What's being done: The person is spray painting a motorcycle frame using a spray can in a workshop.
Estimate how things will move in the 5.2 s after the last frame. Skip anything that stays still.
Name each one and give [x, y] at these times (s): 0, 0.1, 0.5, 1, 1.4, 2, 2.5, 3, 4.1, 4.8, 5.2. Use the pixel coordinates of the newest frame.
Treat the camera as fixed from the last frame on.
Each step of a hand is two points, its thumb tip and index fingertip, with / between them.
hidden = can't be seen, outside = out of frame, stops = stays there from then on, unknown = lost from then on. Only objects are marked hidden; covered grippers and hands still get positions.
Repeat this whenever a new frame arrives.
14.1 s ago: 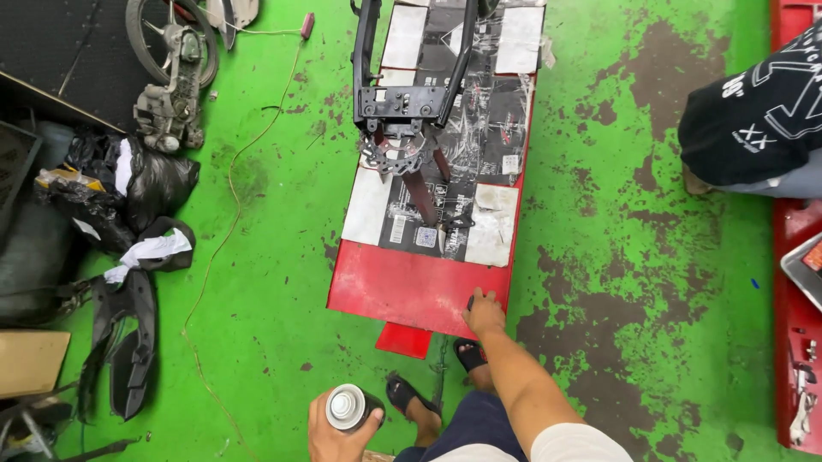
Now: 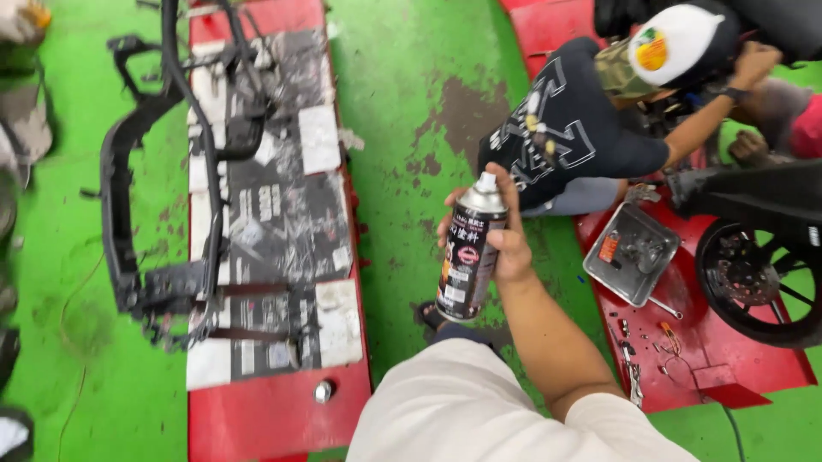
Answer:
black spray paint can: [470, 250] [452, 252] [354, 309] [275, 314] [275, 169] [264, 248] [266, 132] [249, 254] [267, 298] [287, 277] [279, 159]
right hand: [486, 237]/[488, 170] [460, 243]/[466, 180] [339, 313]/[326, 273] [262, 321]/[235, 298] [261, 168]/[243, 133] [263, 261]/[230, 243] [248, 130]/[228, 94] [252, 270]/[211, 259] [267, 312]/[229, 296] [280, 290]/[257, 267] [258, 150]/[248, 116]

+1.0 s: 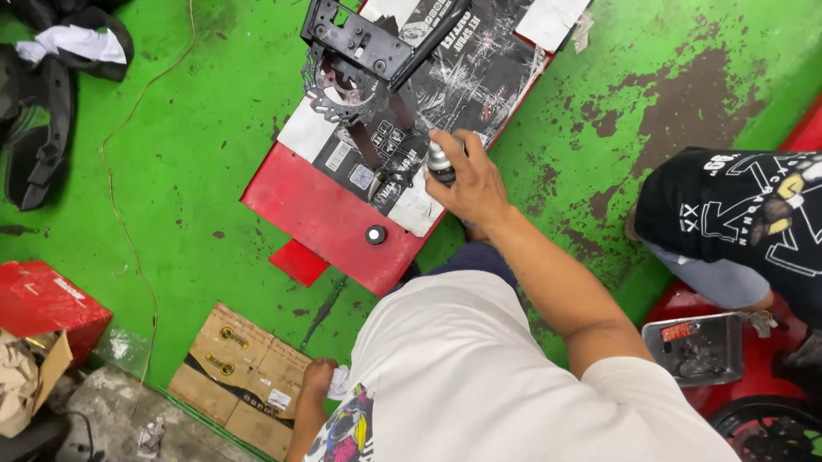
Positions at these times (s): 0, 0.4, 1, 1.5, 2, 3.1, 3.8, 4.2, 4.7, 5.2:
black spray paint can: [450, 177] [570, 28] [481, 102] outside [478, 102] [450, 153] [477, 148] [587, 21] outside outside
small white rag: [339, 382] [375, 344] [399, 338] [402, 344] [399, 348] [386, 366] [371, 359] [375, 369] [385, 352] [393, 372]
left hand: [332, 361]/[339, 368] [365, 326]/[369, 329] [395, 319]/[397, 324] [391, 325]/[398, 327] [388, 329]/[395, 330] [380, 348]/[382, 351] [360, 341]/[366, 342] [368, 352]/[375, 355] [376, 335]/[381, 337] [384, 355]/[391, 355]
right hand: [430, 171]/[434, 134] [552, 12]/outside [467, 112]/[460, 70] outside [464, 118]/[446, 76] [437, 165]/[424, 123] [459, 153]/[463, 116] outside outside [521, 7]/outside

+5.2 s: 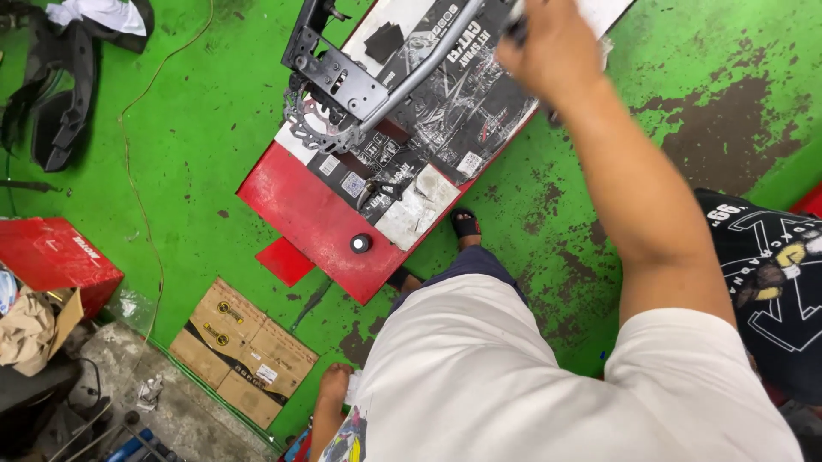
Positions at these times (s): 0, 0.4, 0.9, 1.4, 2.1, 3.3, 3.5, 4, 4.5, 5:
black spray paint can: [532, 54] [420, 182] [429, 117] [368, 154] [352, 157] [337, 93] [376, 60] [350, 163] [402, 243] [375, 222]
small white rag: [353, 388] [356, 374] [362, 395] [362, 393] [362, 391] [363, 394] [366, 398] [359, 385] [350, 381] [330, 371]
left hand: [347, 371]/[354, 370] [346, 355]/[353, 356] [350, 380]/[360, 379] [351, 375]/[360, 378] [352, 375]/[361, 377] [353, 377]/[361, 379] [356, 381]/[364, 383] [348, 368]/[358, 370] [344, 363]/[353, 366] [325, 351]/[328, 355]
right hand: [490, 78]/[486, 9] [404, 195]/[391, 155] [404, 100]/[399, 47] [352, 163]/[334, 121] [336, 169]/[314, 127] [312, 94]/[297, 44] [337, 23]/outside [342, 176]/[315, 135] [391, 253]/[383, 215] [359, 223]/[350, 189]

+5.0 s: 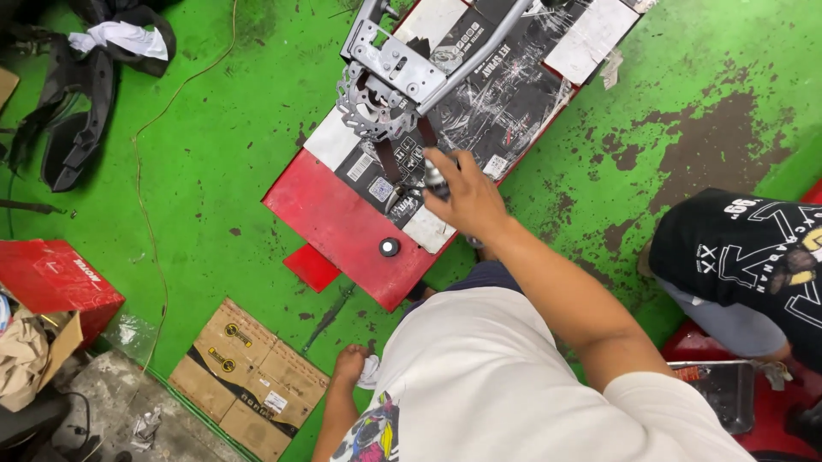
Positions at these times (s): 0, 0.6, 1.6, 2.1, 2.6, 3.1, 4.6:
black spray paint can: [447, 190] [443, 155] [449, 182] [493, 123] [433, 159] [474, 106] [420, 89]
small white rag: [370, 372] [359, 395] [381, 374] [391, 388] [390, 385] [392, 389] [394, 396]
left hand: [364, 351]/[367, 356] [352, 373]/[357, 379] [377, 355]/[380, 356] [391, 372]/[395, 372] [391, 368]/[394, 368] [383, 370]/[391, 372] [384, 375]/[392, 377]
right hand: [428, 193]/[426, 155] [430, 156]/[430, 111] [432, 189]/[427, 146] [468, 110]/[478, 56] [421, 171]/[406, 130] [449, 93]/[451, 45] [399, 99]/[390, 50]

